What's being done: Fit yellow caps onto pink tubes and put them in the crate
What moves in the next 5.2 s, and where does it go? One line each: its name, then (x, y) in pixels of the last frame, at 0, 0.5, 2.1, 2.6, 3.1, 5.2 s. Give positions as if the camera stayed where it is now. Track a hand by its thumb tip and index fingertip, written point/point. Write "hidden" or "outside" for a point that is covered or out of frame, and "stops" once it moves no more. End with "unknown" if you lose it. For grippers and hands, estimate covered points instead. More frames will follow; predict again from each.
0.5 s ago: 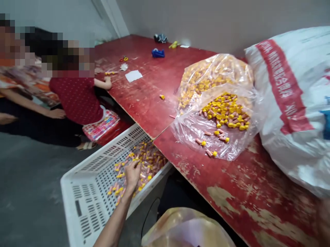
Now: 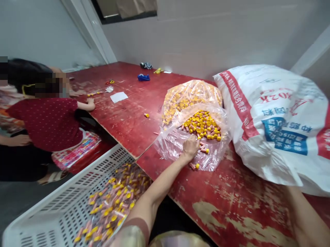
left hand: (198, 141)/(197, 141) (194, 141)/(196, 138) (155, 160)/(157, 157) (203, 136)/(203, 135) (220, 175)/(215, 173) (192, 133)/(194, 132)

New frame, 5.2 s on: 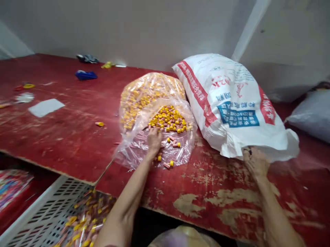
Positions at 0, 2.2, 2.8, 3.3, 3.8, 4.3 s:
pink stick with yellow cap: hidden hidden (199, 173) (185, 183) hidden hidden
clear plastic tube: hidden hidden (212, 178) (189, 187) hidden hidden
left hand: (160, 132)/(162, 130) (165, 131)/(166, 129) (199, 175)/(196, 170) (186, 183)/(186, 179) (97, 208)/(103, 203) (164, 127)/(161, 125)
right hand: (245, 151)/(246, 150) (240, 146)/(241, 148) (210, 182)/(209, 174) (189, 190)/(185, 183) unknown

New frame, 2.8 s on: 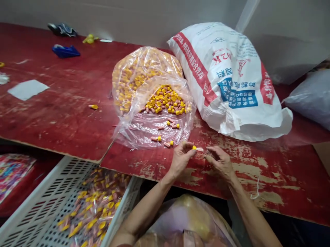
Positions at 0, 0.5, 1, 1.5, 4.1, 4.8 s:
pink stick with yellow cap: (197, 148) (184, 158) hidden hidden hidden hidden
clear plastic tube: (208, 153) (188, 161) hidden hidden hidden hidden
left hand: (197, 150)/(194, 146) (185, 157)/(185, 154) (103, 182)/(108, 178) (161, 109)/(158, 107) (159, 123)/(159, 120) (189, 147)/(187, 144)
right hand: (207, 156)/(206, 149) (187, 163)/(184, 158) unknown

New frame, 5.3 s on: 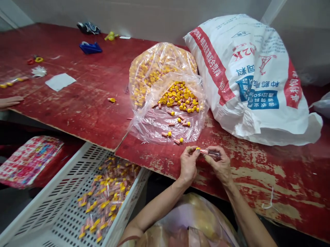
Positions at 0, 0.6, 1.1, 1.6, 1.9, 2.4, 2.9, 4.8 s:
pink stick with yellow cap: (201, 150) (170, 154) hidden hidden hidden hidden hidden hidden
clear plastic tube: (208, 152) (174, 159) hidden hidden hidden hidden hidden hidden
pink stick with yellow cap: hidden hidden hidden hidden (190, 135) (196, 146) (201, 156) hidden
clear plastic tube: hidden hidden hidden hidden (211, 148) (207, 149) (206, 157) hidden
left hand: (200, 149)/(197, 149) (167, 153)/(165, 151) (136, 144)/(139, 140) (172, 115)/(175, 114) (189, 133)/(189, 131) (195, 145)/(192, 142) (201, 155)/(202, 155) (160, 105)/(159, 106)

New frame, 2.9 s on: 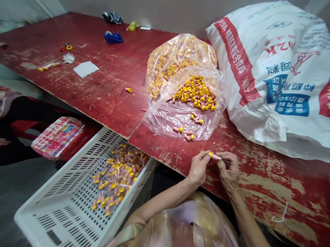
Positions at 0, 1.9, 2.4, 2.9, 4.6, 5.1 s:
pink stick with yellow cap: hidden hidden (178, 121) (185, 129) hidden hidden
left hand: (213, 154)/(213, 155) (175, 99)/(174, 99) (179, 117)/(174, 120) (189, 128)/(183, 127) (122, 156)/(122, 156) (181, 107)/(185, 108)

